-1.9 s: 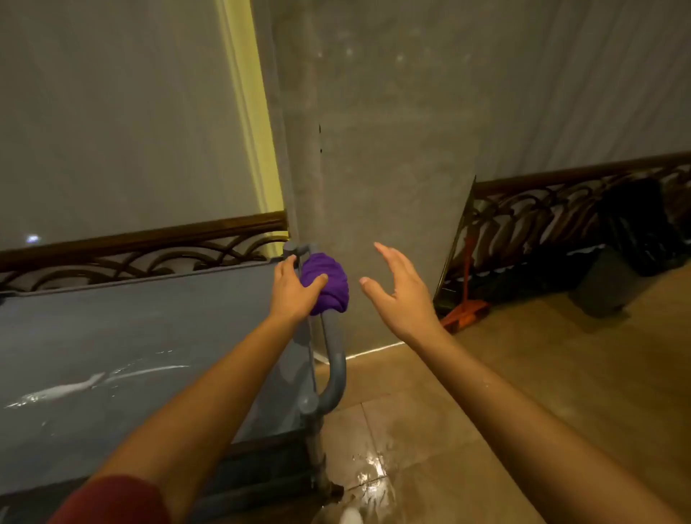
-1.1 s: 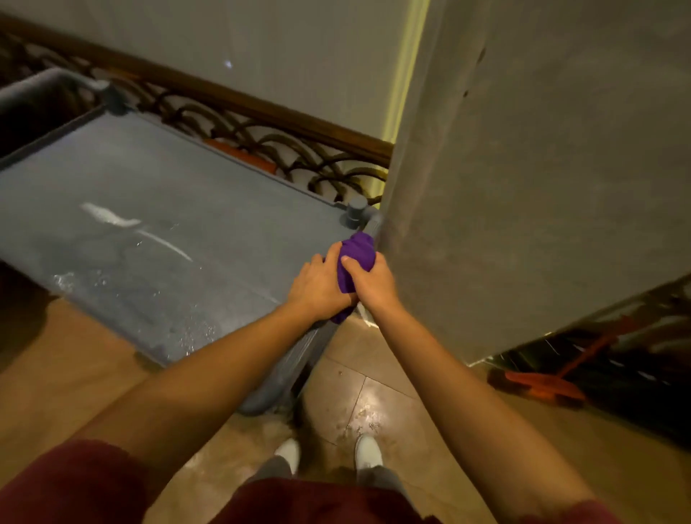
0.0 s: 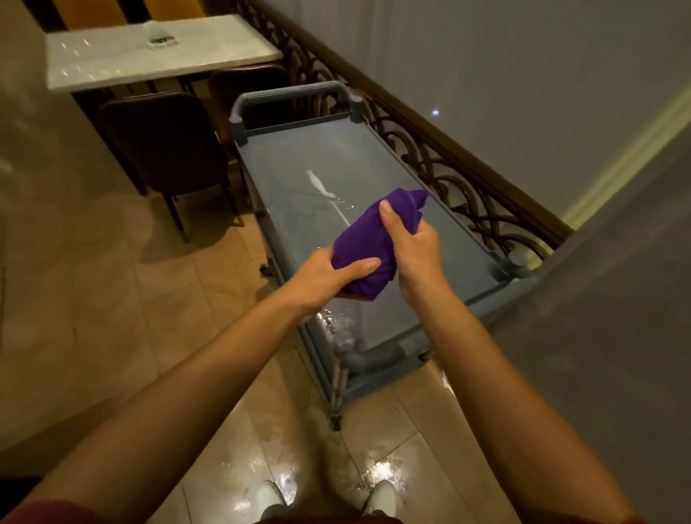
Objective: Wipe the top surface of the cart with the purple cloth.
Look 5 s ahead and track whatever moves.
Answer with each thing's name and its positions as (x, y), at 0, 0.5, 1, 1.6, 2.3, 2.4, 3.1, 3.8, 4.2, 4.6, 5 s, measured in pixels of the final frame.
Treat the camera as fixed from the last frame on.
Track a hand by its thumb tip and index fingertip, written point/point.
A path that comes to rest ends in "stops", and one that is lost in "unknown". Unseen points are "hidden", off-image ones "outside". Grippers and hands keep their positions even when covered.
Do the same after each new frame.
purple cloth: (373, 243) (250, 204) (255, 154) (286, 133) (274, 101) (278, 104) (288, 125) (286, 139) (290, 138) (314, 170) (317, 159)
left hand: (379, 265)/(371, 253) (258, 225)/(243, 209) (239, 122)/(236, 125) (279, 101)/(273, 89) (272, 87)/(284, 94) (279, 89)/(286, 91) (289, 117)/(297, 117) (266, 160)/(283, 137) (265, 162)/(277, 142) (266, 163)/(278, 145) (270, 173)/(291, 157)
right hand: (379, 208)/(379, 214) (238, 195)/(275, 202) (250, 138)/(264, 141) (283, 118)/(295, 117) (280, 81)/(290, 92) (287, 89)/(291, 99) (280, 122)/(305, 111) (283, 135)/(306, 129) (274, 140)/(296, 131) (309, 170)/(317, 172) (307, 166)/(317, 158)

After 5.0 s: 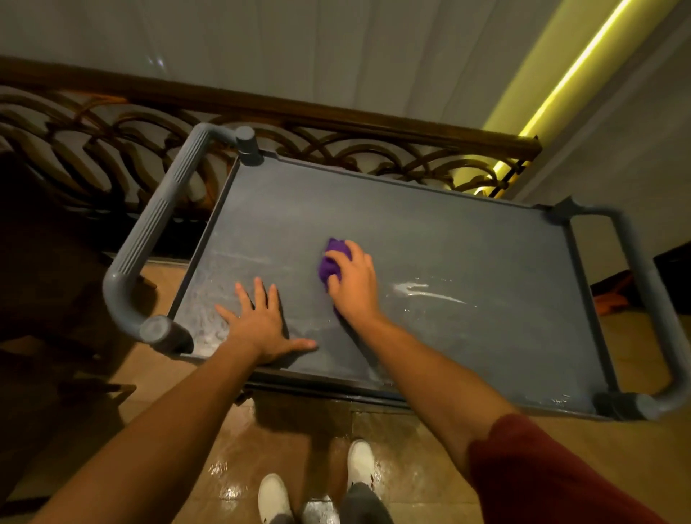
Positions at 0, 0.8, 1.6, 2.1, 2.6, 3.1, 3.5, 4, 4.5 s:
purple cloth: (335, 263) (433, 270) (496, 318) (471, 301) (421, 250) (491, 359) (550, 297) (542, 365) (563, 365)
left hand: (315, 341)/(269, 285) (311, 350)/(267, 288) (378, 305)/(356, 265) (419, 304)/(400, 268) (408, 316)/(362, 261) (408, 318)/(361, 264) (423, 334)/(402, 279) (424, 331)/(403, 279) (414, 342)/(396, 285)
right hand: (336, 282)/(330, 260) (411, 294)/(429, 271) (470, 319)/(483, 307) (472, 304)/(472, 283) (411, 271)/(412, 254) (486, 373)/(496, 357) (553, 309)/(559, 290) (528, 369)/(559, 371) (553, 382)/(583, 368)

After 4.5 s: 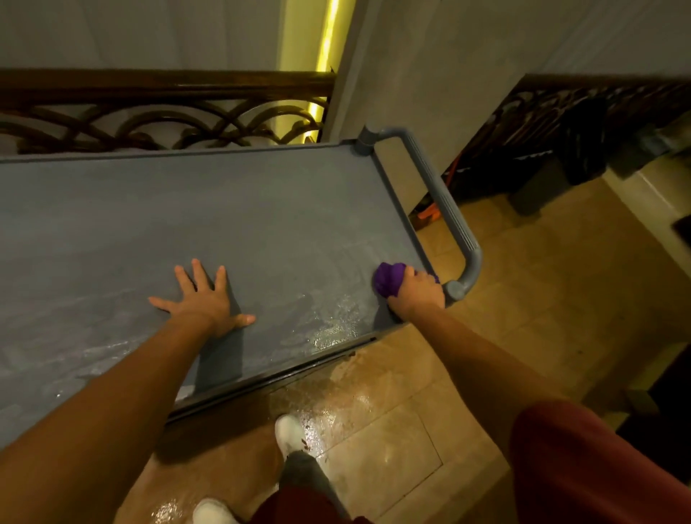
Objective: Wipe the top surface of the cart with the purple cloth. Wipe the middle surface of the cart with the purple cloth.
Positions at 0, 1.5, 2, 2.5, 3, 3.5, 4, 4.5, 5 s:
purple cloth: (394, 280) (160, 337) (204, 299) (47, 408) (239, 354) (236, 290) (80, 415) (170, 505) (299, 468)
left hand: (256, 320)/(220, 268) (130, 418)/(56, 358) (66, 472)/outside (56, 485)/outside (60, 481)/outside (66, 475)/outside outside (152, 483)/(152, 439) (275, 448)/(263, 435)
right hand: (390, 298)/(409, 275) (149, 373)/(170, 329) (199, 326)/(217, 290) (88, 427)/(52, 405) (269, 366)/(249, 351) (231, 315)/(245, 288) (102, 429)/(89, 385) (190, 515)/(201, 437) (302, 475)/(301, 433)

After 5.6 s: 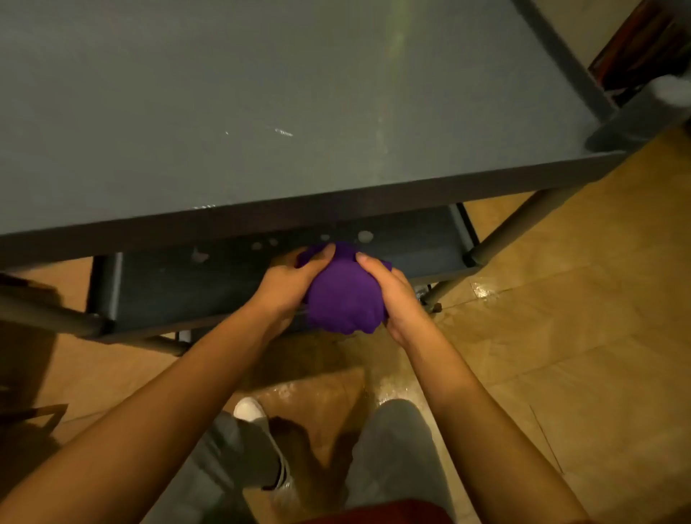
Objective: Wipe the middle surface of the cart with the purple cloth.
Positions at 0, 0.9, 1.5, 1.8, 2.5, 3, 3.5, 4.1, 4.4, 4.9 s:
purple cloth: (344, 290) (316, 283) (337, 268) (381, 233) (394, 223) (277, 232) (266, 219) (170, 236) (123, 269) (190, 267)
left hand: (334, 249)/(334, 252) (319, 272)/(323, 260) (334, 287)/(327, 256) (269, 277)/(256, 262) (203, 307)/(153, 292) (210, 312)/(158, 287) (191, 317)/(133, 287) (186, 331)/(139, 300) (189, 336)/(126, 306) (189, 332)/(124, 307)
right hand: (351, 260)/(351, 265) (308, 226)/(308, 229) (333, 248)/(339, 233) (377, 224)/(385, 210) (384, 234)/(400, 207) (278, 234)/(276, 219) (251, 229)/(255, 211) (175, 242)/(165, 215) (143, 276)/(113, 264) (206, 266)/(187, 253)

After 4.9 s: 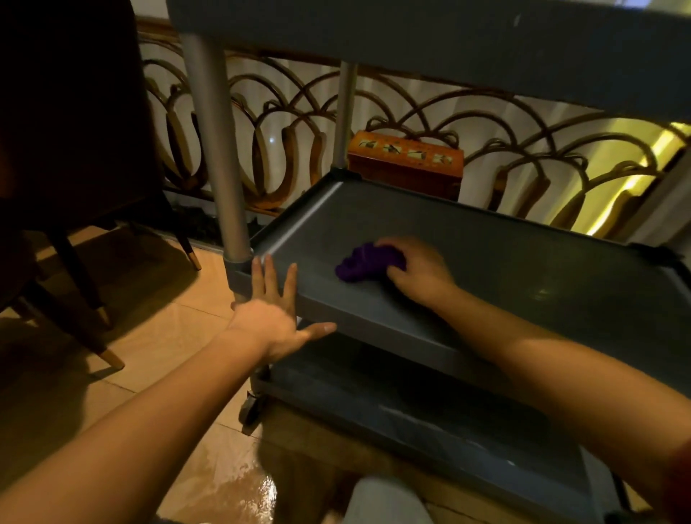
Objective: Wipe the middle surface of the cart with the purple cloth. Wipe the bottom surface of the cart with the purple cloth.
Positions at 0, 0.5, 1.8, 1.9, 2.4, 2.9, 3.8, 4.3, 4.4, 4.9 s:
purple cloth: (369, 261) (333, 274) (449, 317) (512, 336) outside outside (527, 446) (458, 458) (450, 460) (423, 465)
left hand: (334, 322)/(291, 262) (336, 327)/(286, 259) (436, 344)/(388, 282) (436, 343)/(391, 283) (435, 344)/(388, 290) (478, 362)/(434, 306) (539, 418)/(513, 398) (468, 443)/(466, 425) (462, 447)/(458, 431) (432, 447)/(428, 438)
right hand: (387, 268)/(375, 247) (337, 277)/(336, 253) (466, 323)/(464, 297) (531, 340)/(529, 317) outside outside (520, 442)/(531, 397) (452, 458)/(475, 418) (443, 464)/(469, 423) (414, 468)/(428, 431)

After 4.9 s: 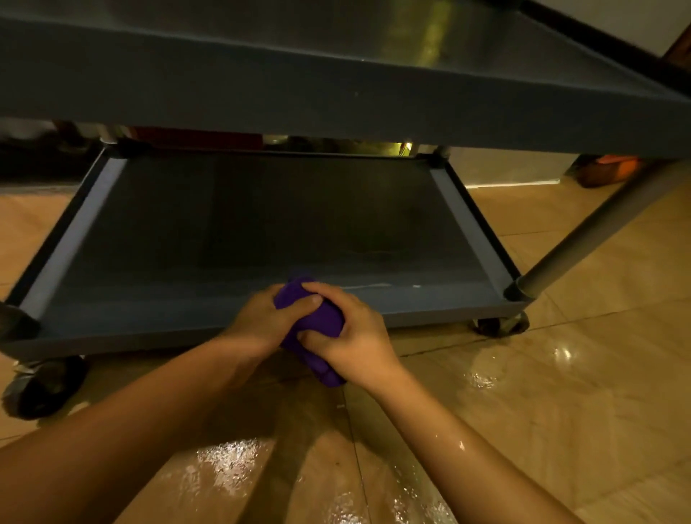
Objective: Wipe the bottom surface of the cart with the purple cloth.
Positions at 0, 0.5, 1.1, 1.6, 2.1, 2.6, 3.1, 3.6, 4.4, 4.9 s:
purple cloth: (313, 326) (351, 239) (418, 238) (332, 239) (292, 234) (148, 257) (47, 284) (221, 277) (325, 275) (291, 286)
left hand: (318, 300)/(311, 292) (240, 296)/(228, 256) (198, 314)/(156, 265) (193, 319)/(158, 280) (102, 381)/(84, 315) (94, 381)/(72, 307) (67, 420)/(87, 361) (84, 421)/(86, 370) (164, 336)/(137, 302) (232, 312)/(211, 282)
right hand: (302, 336)/(306, 283) (356, 237)/(367, 211) (417, 247)/(435, 227) (325, 247)/(341, 227) (294, 240)/(306, 217) (161, 272)/(163, 239) (47, 316)/(47, 259) (238, 302)/(238, 275) (337, 282)/(346, 257) (299, 295)/(293, 275)

